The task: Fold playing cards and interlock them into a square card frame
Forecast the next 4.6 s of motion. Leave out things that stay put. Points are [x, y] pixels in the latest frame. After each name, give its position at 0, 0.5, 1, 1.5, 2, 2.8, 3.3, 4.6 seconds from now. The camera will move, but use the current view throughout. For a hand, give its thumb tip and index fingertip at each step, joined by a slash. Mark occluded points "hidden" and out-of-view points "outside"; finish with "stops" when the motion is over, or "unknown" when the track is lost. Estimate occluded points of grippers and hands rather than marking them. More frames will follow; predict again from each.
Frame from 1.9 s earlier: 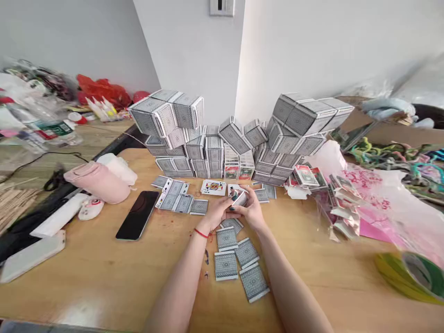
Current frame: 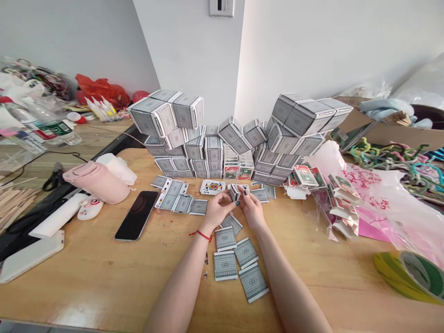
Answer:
left hand: [236, 204]/[232, 203] [235, 208]/[235, 208] [234, 207]/[236, 210] [234, 209]/[236, 212] [231, 206]/[233, 208] [230, 206]/[234, 201] [227, 203]/[229, 188] [228, 198]/[229, 191]
right hand: [244, 194]/[239, 188] [241, 196]/[237, 204] [240, 196]/[234, 197] [241, 196]/[237, 196] [240, 197]/[238, 201] [240, 196]/[238, 202] [233, 202]/[235, 199] [239, 198]/[238, 196]

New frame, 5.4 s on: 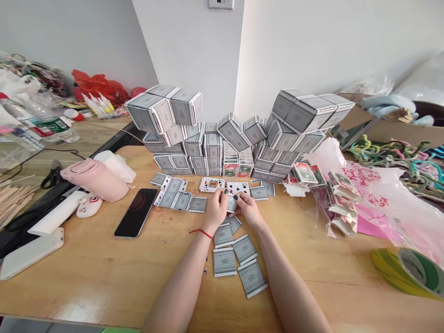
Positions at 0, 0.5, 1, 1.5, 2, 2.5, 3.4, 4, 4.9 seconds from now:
folded playing card unit: [231, 203] [233, 205] [233, 205] [234, 205] [231, 201] [233, 202] [234, 203] [226, 196] [225, 192]
left hand: [226, 194]/[230, 194] [228, 197]/[228, 202] [230, 197]/[229, 206] [233, 197]/[231, 205] [225, 192]/[229, 201] [233, 197]/[229, 206] [230, 195]/[227, 208] [222, 191]/[221, 197] [224, 192]/[222, 188]
right hand: [235, 198]/[234, 201] [234, 196]/[234, 201] [236, 192]/[233, 201] [237, 192]/[234, 203] [237, 193]/[236, 205] [237, 192]/[237, 205] [237, 193]/[238, 206] [236, 194]/[234, 202] [246, 199]/[237, 191]

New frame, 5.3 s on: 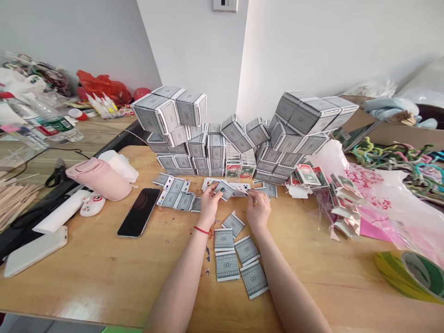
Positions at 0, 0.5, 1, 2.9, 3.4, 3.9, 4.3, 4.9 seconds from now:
folded playing card unit: [225, 191] [227, 192] [234, 200] [222, 197] [225, 198] [225, 196] [221, 189] [222, 189]
playing card with black pips: [241, 189] [250, 191] [248, 190] [238, 199] [238, 199] [238, 199] [235, 188] [236, 189]
left hand: [223, 191]/[220, 184] [224, 192]/[223, 186] [233, 199]/[233, 197] [221, 189]/[223, 188] [221, 190]/[226, 190] [228, 194]/[222, 185] [224, 194]/[217, 182] [226, 197]/[219, 182]
right hand: [252, 196]/[247, 196] [250, 192]/[250, 195] [248, 192]/[250, 196] [240, 197]/[243, 199] [239, 196]/[239, 197] [243, 193]/[238, 202] [241, 195]/[237, 203] [231, 237]/[235, 215]

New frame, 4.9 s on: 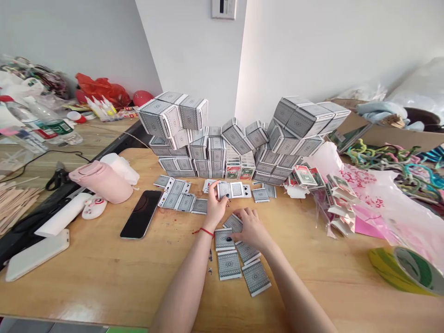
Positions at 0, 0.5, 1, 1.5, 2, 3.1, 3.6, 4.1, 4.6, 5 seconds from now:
playing card with black pips: [237, 190] [235, 189] [237, 193] [238, 194] [236, 192] [239, 195] [239, 197] stops
folded gray-backed card: [233, 223] [239, 215] [254, 196] [252, 196] stops
folded gray-backed card: [224, 240] [227, 228] [232, 231] stops
right hand: [232, 236]/[235, 216] [236, 220]/[241, 217] [255, 201]/[260, 188] [251, 201]/[256, 190] [252, 201]/[257, 191] [251, 200]/[257, 189] [250, 203]/[252, 192] stops

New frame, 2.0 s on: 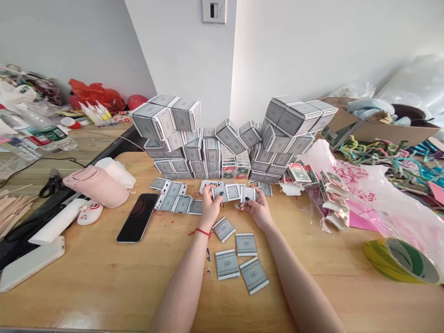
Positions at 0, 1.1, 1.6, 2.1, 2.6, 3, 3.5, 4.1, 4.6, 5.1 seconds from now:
folded playing card unit: [220, 193] [222, 195] [222, 197] [222, 198] [222, 199] [221, 197] [222, 197] [223, 199] [222, 200] [224, 203]
playing card with black pips: [232, 191] [235, 194] [235, 197] [234, 198] [234, 200] [234, 198] [233, 198] [235, 199] [234, 200] [235, 205]
folded gray-backed card: [248, 194] [249, 194] [250, 197] [249, 198] [247, 199] [247, 197] [247, 197] [247, 198] [247, 199] [247, 204]
right hand: [248, 200]/[253, 189] [247, 199]/[253, 188] [246, 202]/[248, 191] [247, 202]/[245, 191] [245, 200]/[244, 193] [246, 199]/[245, 192] [244, 200]/[246, 190] [245, 201]/[245, 193] [245, 203]/[245, 195] [243, 200]/[241, 198]

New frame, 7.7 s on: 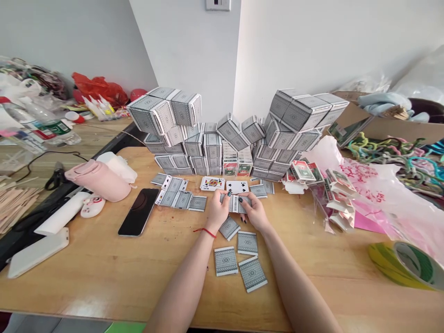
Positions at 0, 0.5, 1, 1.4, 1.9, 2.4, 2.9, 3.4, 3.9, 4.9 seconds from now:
folded playing card unit: [225, 202] [225, 201] [227, 199] [220, 191] [222, 196] [219, 196] [216, 193] [217, 193] [217, 196] [225, 204]
playing card with black pips: [235, 203] [236, 204] [237, 200] [233, 188] [231, 192] [228, 188] [221, 184] [222, 184] [224, 186] [231, 194]
folded gray-backed card: [243, 203] [243, 203] [244, 200] [238, 186] [236, 189] [232, 184] [224, 179] [225, 179] [227, 182] [235, 190]
playing card with black pips: [237, 187] [237, 187] [237, 187] [237, 187] [237, 187] [241, 189] [239, 194] [238, 195] [237, 199] [240, 200]
left hand: [228, 195]/[228, 195] [230, 197]/[229, 196] [232, 200]/[228, 188] [227, 193]/[219, 182] [222, 191]/[222, 186] [219, 189]/[217, 183] [214, 188]/[214, 182] [215, 188]/[214, 183] [217, 190]/[216, 183] [225, 195]/[226, 189]
right hand: [241, 200]/[239, 197] [240, 200]/[239, 198] [247, 195]/[246, 188] [246, 199]/[241, 195] [244, 198]/[239, 193] [256, 194]/[250, 191] [248, 194]/[248, 199] [245, 196]/[244, 200] stops

